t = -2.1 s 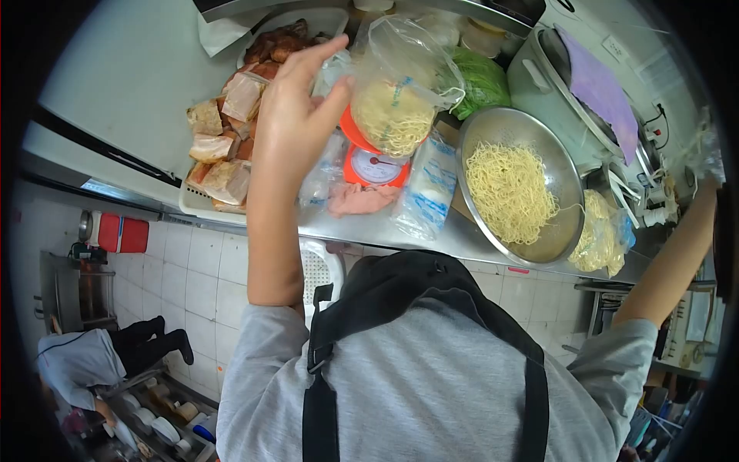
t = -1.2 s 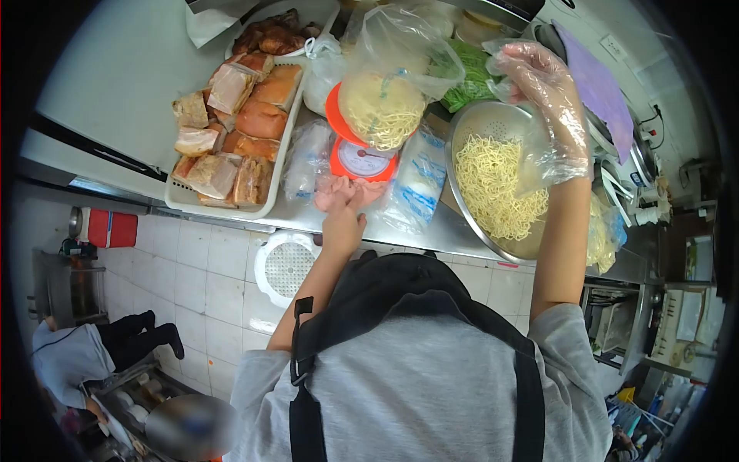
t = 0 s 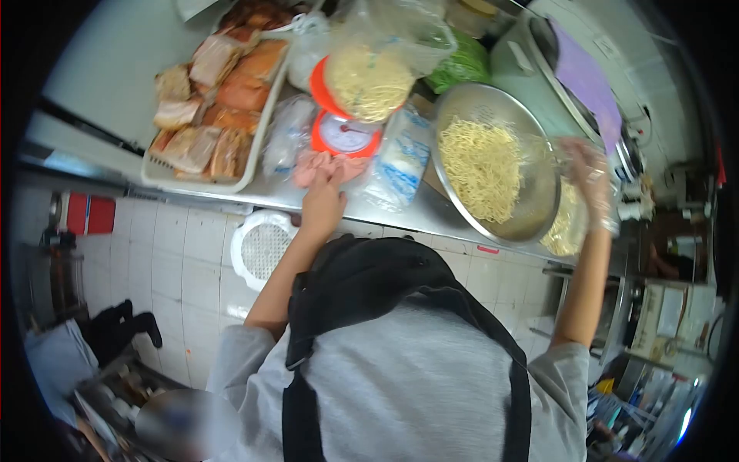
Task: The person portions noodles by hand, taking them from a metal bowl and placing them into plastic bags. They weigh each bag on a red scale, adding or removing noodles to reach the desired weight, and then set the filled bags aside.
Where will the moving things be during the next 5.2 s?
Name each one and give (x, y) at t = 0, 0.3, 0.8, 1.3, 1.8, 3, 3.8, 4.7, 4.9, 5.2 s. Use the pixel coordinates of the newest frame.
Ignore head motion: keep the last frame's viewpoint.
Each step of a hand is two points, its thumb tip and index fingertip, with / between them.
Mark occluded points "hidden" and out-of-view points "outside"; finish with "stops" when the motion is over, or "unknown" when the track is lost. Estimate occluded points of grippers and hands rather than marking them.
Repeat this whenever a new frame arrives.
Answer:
clear plastic noodle bag: (379, 64) (379, 64) (379, 64) (379, 64) (379, 64) (379, 64) (379, 64) (393, 57) (395, 53) (405, 45)
few yellow noodle strands: hidden hidden hidden (518, 126) (631, 79) outside (383, 11) (423, 37) (446, 12) hidden
left hand: (341, 196)/(340, 167) (341, 196)/(338, 168) (340, 197)/(338, 167) (341, 200)/(339, 167) (342, 200)/(340, 166) (341, 203)/(338, 169) (340, 204)/(338, 168) (383, 21)/(375, 5) (371, 23)/(384, 4) (341, 28)/outside
right hand: (568, 144)/(563, 142) (657, 103)/(649, 97) (665, 105)/(651, 87) (535, 121)/(536, 123) unknown

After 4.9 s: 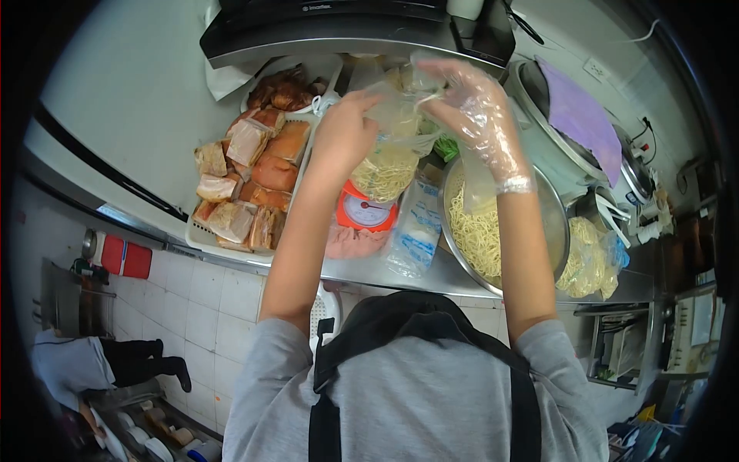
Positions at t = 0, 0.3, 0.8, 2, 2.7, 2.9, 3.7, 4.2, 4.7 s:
clear plastic noodle bag: (393, 144) (396, 141) (396, 141) (441, 131) (392, 107) stops
left hand: (371, 118)/(380, 98) (344, 133)/(355, 98) (374, 148)/(411, 123) (353, 251)/(345, 243) (406, 234)/(392, 213) (461, 235)/(449, 219) (438, 237)/(427, 227) (557, 353)/(580, 327) (395, 275)/(389, 262)
right hand: (437, 105)/(433, 74) (474, 124)/(480, 92) (412, 188)/(412, 185) (463, 101)/(454, 98) (440, 103)/(472, 98) (473, 124)/(497, 110) (576, 224)/(575, 212) (581, 274)/(582, 265) (581, 300)/(583, 289)

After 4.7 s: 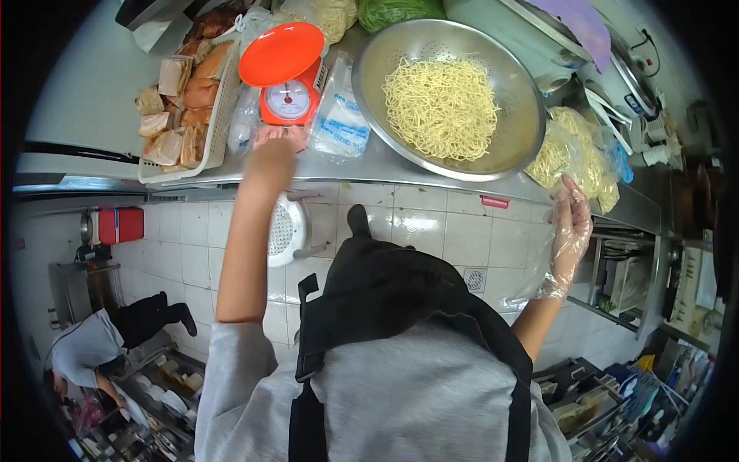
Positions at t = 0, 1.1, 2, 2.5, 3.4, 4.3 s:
clear plastic noodle bag: hidden (339, 116) (322, 146) (309, 197) (425, 205) (461, 3)
left hand: (305, 159)/(301, 148) (333, 150)/(334, 143) (309, 159)/(301, 156) (332, 207)/(336, 203) (416, 231)/(373, 243) (421, 22)/(443, 8)
right hand: (559, 189)/(562, 176) (486, 214)/(481, 201) (398, 197)/(394, 191) (377, 217)/(372, 202) (477, 218)/(482, 225) (504, 83)/(508, 58)

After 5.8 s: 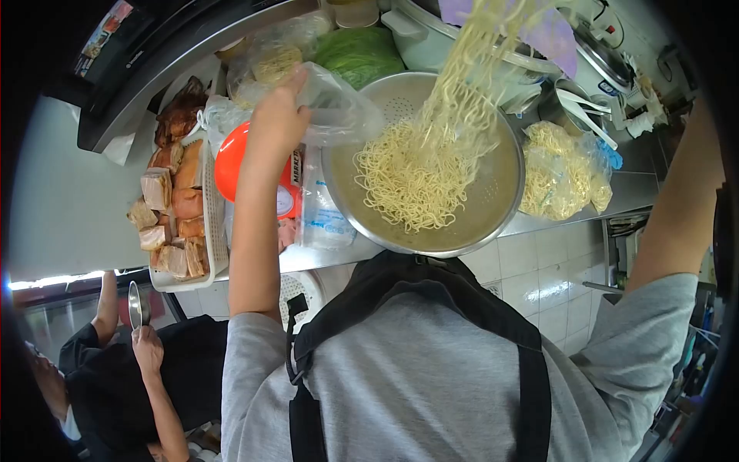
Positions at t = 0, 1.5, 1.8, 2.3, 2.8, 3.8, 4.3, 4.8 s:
clear plastic noodle bag: (333, 110) (400, 73) (436, 116) (410, 149) (378, 155) (381, 176) (387, 146) (372, 157)
handful of yellow noodles: (473, 75) (447, 142) (446, 115) (412, 149) (406, 144) (384, 165) (426, 98) (341, 90)
left hand: (296, 109)/(302, 73) (427, 126)/(454, 81) (408, 153)/(442, 103) (388, 155)/(366, 103) (340, 151)/(318, 105) (349, 177)/(337, 118) (358, 143)/(355, 71) (336, 156)/(328, 99)
right hand: (606, 69)/(621, 48) (461, 120)/(445, 112) (435, 103)/(425, 96) (418, 169)/(425, 125) (488, 126)/(486, 124) (421, 177)/(404, 137) (479, 14)/(467, 13) (352, 14)/(343, 11)

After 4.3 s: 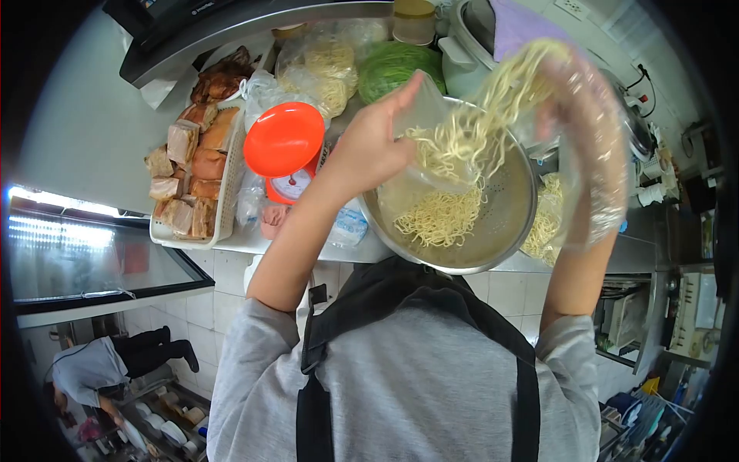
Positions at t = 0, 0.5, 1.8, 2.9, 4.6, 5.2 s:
clear plastic noodle bag: (427, 156) (406, 164) (254, 127) (247, 132) (259, 118) (261, 122)
handful of yellow noodles: (479, 121) (414, 94) (273, 130) (273, 136) (278, 128) (277, 131)
few yellow noodle strands: hidden hidden hidden hidden (219, 50) (597, 65)
left hand: (403, 146)/(416, 82) (373, 155)/(379, 102) (213, 113)/(207, 79) (225, 104)/(245, 56) (251, 103)/(246, 105) (238, 122)/(238, 106)
right hand: (541, 65)/(529, 61) (445, 34)/(432, 28) (306, 75)/(307, 81) (224, 86)/(226, 76) unknown

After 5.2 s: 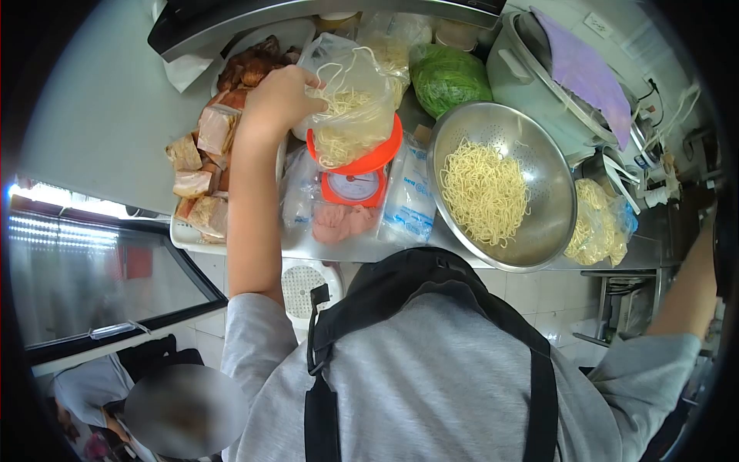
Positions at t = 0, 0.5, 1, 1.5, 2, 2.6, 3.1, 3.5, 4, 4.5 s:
clear plastic noodle bag: (352, 110) (352, 106) (338, 102) (333, 107) (342, 99) (349, 98) (341, 101) (341, 101) (352, 109) (317, 44)
few yellow noodle strands: hidden hidden hidden hidden (322, 16) (492, 61) hidden hidden hidden hidden
left hand: (320, 106)/(315, 88) (342, 91)/(337, 62) (276, 65)/(275, 45) (293, 113)/(293, 63) (323, 97)/(317, 68) (333, 98)/(327, 67) (308, 197)/(302, 180) (343, 225)/(337, 213) (347, 114)/(332, 96) (313, 0)/outside

